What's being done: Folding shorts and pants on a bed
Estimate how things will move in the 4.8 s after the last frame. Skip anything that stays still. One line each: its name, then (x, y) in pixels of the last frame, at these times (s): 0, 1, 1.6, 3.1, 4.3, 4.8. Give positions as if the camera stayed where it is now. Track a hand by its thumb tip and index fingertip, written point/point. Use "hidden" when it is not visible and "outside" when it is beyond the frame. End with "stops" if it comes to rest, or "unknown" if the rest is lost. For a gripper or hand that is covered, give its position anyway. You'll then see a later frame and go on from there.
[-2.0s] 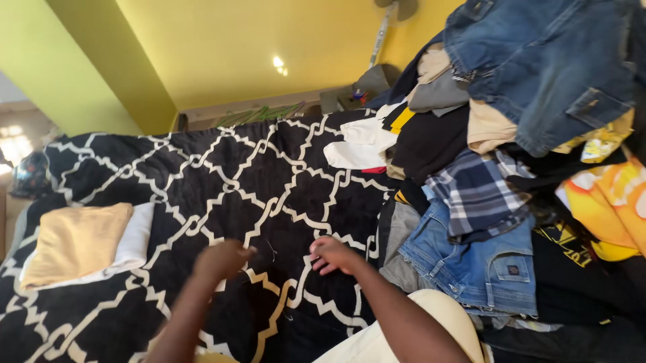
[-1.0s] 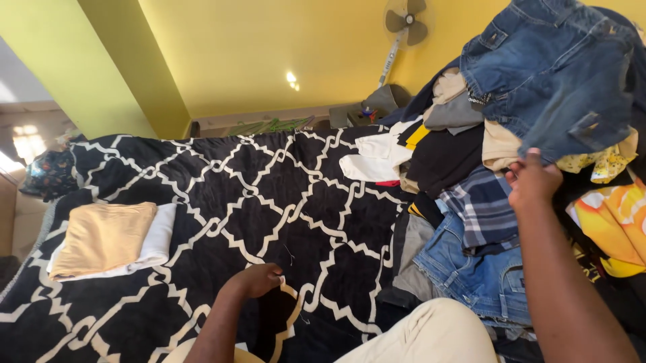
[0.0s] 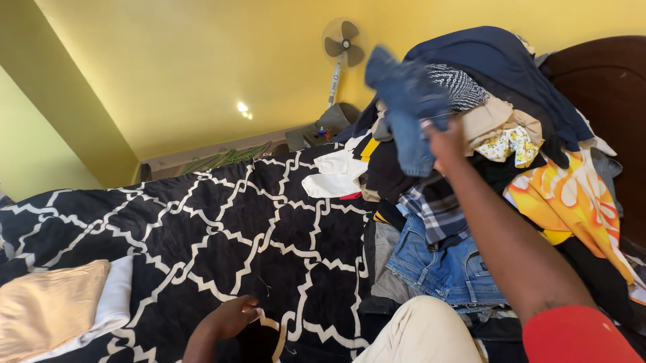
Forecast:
blue denim cargo shorts: (412, 106) (295, 282) (288, 274) (268, 277) (280, 288) (280, 286)
left hand: (259, 309)/(256, 304) (238, 276)/(228, 262) (236, 256)/(228, 249) (183, 271)/(202, 265) (212, 312)/(210, 308) (225, 300)/(212, 291)
right hand: (425, 125)/(439, 123) (306, 247)/(308, 234) (299, 243)/(296, 232) (322, 218)/(309, 208) (327, 239)/(329, 231) (321, 244)/(330, 231)

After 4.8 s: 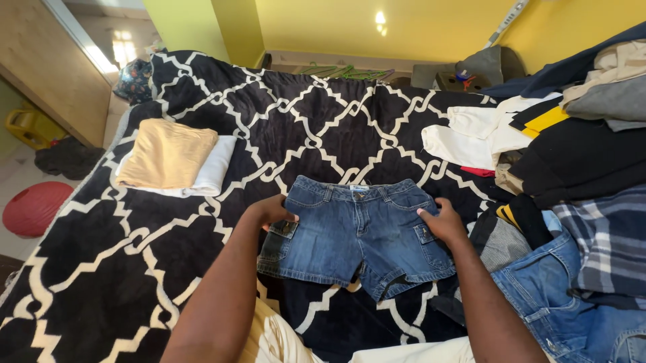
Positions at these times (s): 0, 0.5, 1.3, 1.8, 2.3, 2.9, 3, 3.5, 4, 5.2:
blue denim cargo shorts: (358, 234) (346, 224) (360, 233) (366, 209) (365, 216) (364, 219) (364, 219) (364, 219) (363, 221) (362, 211)
left hand: (301, 220)/(292, 204) (300, 183)/(305, 159) (328, 213)/(314, 218) (334, 206)/(328, 183) (330, 247)/(328, 225) (326, 250)/(327, 238) (325, 253)/(329, 239) (317, 260)/(319, 248) (321, 242)/(317, 231) (340, 175)/(335, 188)
right hand: (420, 211)/(436, 201) (412, 208)/(412, 199) (392, 201)/(386, 206) (401, 201)/(398, 196) (397, 215)/(405, 205) (397, 216)/(405, 208) (395, 221)/(408, 215) (399, 254)/(402, 220) (401, 212)/(405, 214) (404, 199)/(400, 193)

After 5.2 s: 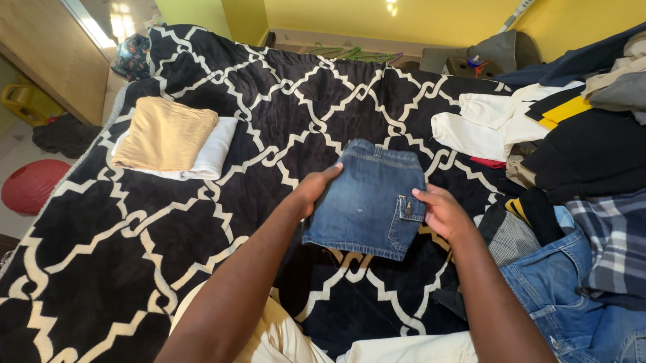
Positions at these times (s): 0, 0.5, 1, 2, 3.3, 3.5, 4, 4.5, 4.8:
blue denim cargo shorts: (367, 202) (373, 199) (360, 215) (366, 187) (362, 207) (360, 210) (360, 216) stops
left hand: (347, 163)/(340, 177) (352, 174)/(348, 184) (322, 237)/(339, 206) (335, 188)/(327, 194) (345, 183)/(327, 169) (344, 186)/(336, 176) (342, 198)/(331, 184) (347, 201)/(322, 198) (351, 202)/(343, 194)
right hand: (412, 191)/(408, 184) (419, 176)/(417, 173) (401, 234)/(390, 222) (393, 196)/(401, 196) (392, 199)/(395, 199) (391, 201)/(398, 195) (391, 208)/(398, 199) (392, 212)/(407, 206) (397, 210)/(412, 202)

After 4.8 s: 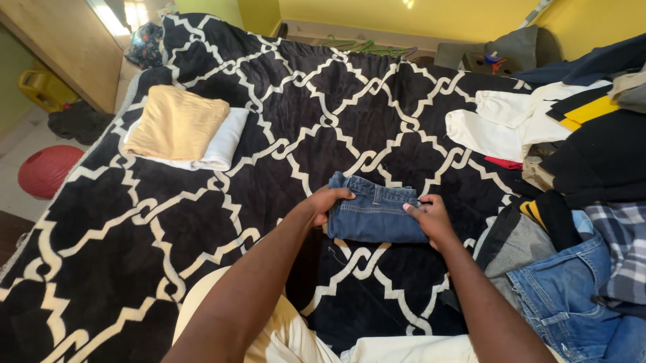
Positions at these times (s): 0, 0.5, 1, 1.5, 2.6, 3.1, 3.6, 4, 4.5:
blue denim cargo shorts: (373, 212) (325, 150) (288, 138) (292, 139) (249, 68) (271, 128) (270, 129) (273, 129) (276, 129)
left hand: (360, 196)/(352, 187) (313, 141)/(302, 125) (271, 152)/(252, 167) (284, 153)/(260, 168) (248, 75)/(218, 74) (256, 148)/(237, 156) (255, 145)/(236, 157) (267, 155)/(246, 160) (265, 159)/(240, 161)
right hand: (407, 206)/(422, 198) (410, 206)/(411, 198) (405, 213)/(402, 206) stops

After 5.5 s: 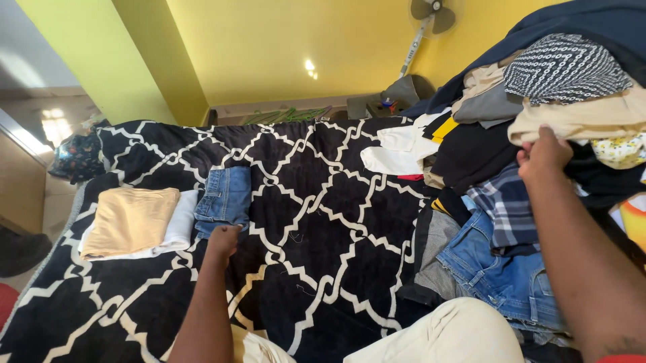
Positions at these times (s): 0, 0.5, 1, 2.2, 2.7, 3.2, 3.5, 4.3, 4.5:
cream long-sleeve top: (575, 119) (583, 26) (477, 73) (329, 228) (316, 218) (336, 234) (340, 236) (325, 240) (325, 248)
khaki beige garment: (482, 81) (492, 78) (427, 125) (324, 191) stops
left hand: (240, 224)/(237, 232) (254, 234)/(251, 243) (272, 229)/(267, 224) (297, 206)/(301, 211) (312, 218)/(303, 204) (300, 216)/(305, 214) (269, 229)/(271, 221) (272, 226)/(272, 226) (287, 234)/(285, 227)
right hand: (544, 127)/(543, 128) outside outside (344, 220)/(345, 205) (333, 226)/(330, 222) (365, 208)/(362, 204) (409, 189)/(405, 184) (372, 216)/(367, 221) (365, 217)/(360, 217)

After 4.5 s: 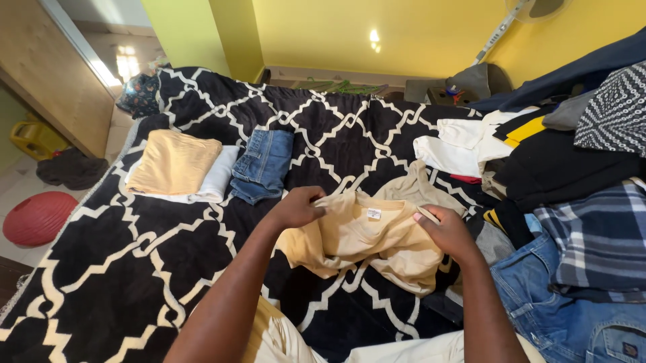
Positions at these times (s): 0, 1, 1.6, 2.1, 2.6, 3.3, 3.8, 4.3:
cream long-sleeve top: (363, 237) (367, 238) (366, 249) (367, 248) (368, 250) (367, 252) (363, 249) (368, 247)
left hand: (326, 214)/(325, 206) (338, 204)/(341, 197) (370, 214)/(366, 220) (366, 217)/(366, 224) (369, 220)/(371, 227) (370, 223)/(372, 227) (368, 242)/(370, 209) (367, 223)/(371, 213)
right hand: (417, 215)/(410, 214) (419, 215)/(421, 212) (377, 221)/(376, 229) (380, 218)/(375, 223) (377, 230)/(377, 227) (377, 228)/(378, 224) (382, 235)/(375, 232) (387, 224)/(383, 221)

